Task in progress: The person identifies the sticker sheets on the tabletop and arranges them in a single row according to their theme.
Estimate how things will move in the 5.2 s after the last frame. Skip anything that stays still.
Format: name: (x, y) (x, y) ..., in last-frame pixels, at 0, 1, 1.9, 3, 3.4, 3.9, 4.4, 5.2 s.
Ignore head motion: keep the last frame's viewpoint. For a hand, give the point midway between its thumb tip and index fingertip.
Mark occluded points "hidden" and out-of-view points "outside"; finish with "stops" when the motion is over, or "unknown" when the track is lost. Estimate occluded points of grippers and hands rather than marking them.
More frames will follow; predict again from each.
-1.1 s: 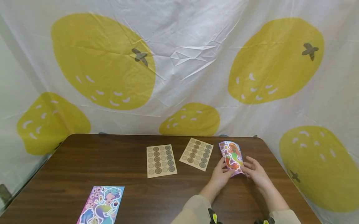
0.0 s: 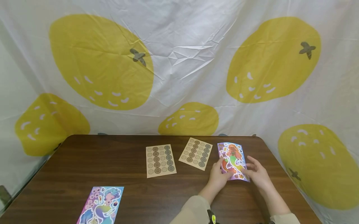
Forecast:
orange-haired mermaid sticker sheet: (233, 161) (233, 165) (229, 164) (222, 165) (217, 167) (211, 170) (203, 173) (190, 179)
left hand: (227, 161) (223, 162) (219, 160) (211, 159) (206, 160) (200, 162) (192, 164) (179, 169)
right hand: (243, 160) (243, 160) (240, 159) (234, 159) (229, 160) (222, 162) (215, 164) (204, 169)

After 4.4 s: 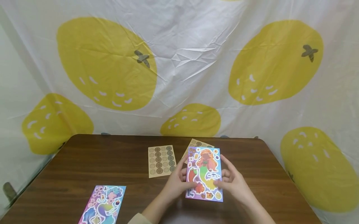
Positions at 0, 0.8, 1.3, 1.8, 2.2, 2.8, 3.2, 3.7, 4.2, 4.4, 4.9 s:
orange-haired mermaid sticker sheet: (204, 174) (191, 180) (184, 184) (177, 189) (171, 193) (161, 197) (155, 201) (147, 204) (144, 205) (142, 206) (141, 208)
left hand: (194, 165) (181, 169) (174, 172) (168, 176) (162, 179) (154, 185) (147, 189) (141, 188) (139, 191) (138, 194) (138, 195)
right hand: (217, 165) (205, 170) (199, 173) (192, 177) (186, 180) (178, 183) (172, 187) (165, 189) (160, 193) (158, 195) (156, 197)

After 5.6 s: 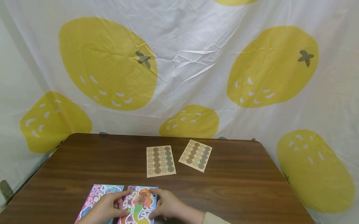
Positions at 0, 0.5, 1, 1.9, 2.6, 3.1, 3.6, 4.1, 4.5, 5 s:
left hand: (136, 196) (135, 197) (135, 197) (139, 190) (146, 179) (150, 171) (153, 163) (154, 159) stops
right hand: (153, 198) (153, 198) (153, 198) (156, 190) (164, 178) (169, 168) (173, 163) (173, 160) stops

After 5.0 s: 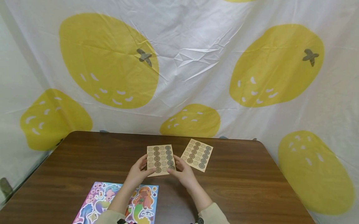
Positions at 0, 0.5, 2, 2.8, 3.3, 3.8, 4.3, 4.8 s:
right hand: (174, 159) (174, 159) (177, 159) (175, 161) (176, 161) (177, 159) (180, 158) (181, 156)

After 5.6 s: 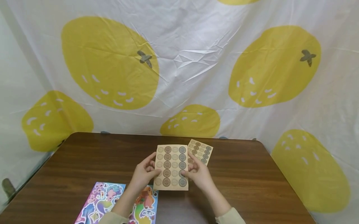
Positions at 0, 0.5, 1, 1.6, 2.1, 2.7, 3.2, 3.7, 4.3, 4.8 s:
tan sheet of round stickers: (171, 167) (177, 175) (183, 184) (189, 190) (194, 196) (198, 201) (201, 204) stops
left hand: (162, 158) (167, 165) (172, 173) (178, 178) (181, 183) (185, 187) (189, 191) stops
right hand: (187, 159) (192, 165) (197, 172) (203, 178) (207, 183) (210, 188) (211, 190) (210, 192) stops

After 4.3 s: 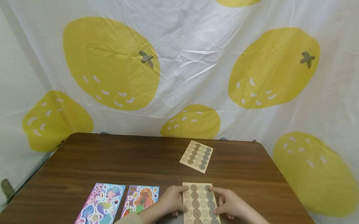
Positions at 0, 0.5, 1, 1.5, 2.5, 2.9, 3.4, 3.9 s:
left hand: (189, 194) (189, 195) (189, 195) (190, 194) (186, 165) (185, 159) (184, 154) (188, 152)
right hand: (210, 194) (210, 195) (210, 195) (212, 192) (217, 168) (217, 162) (217, 157) (216, 154)

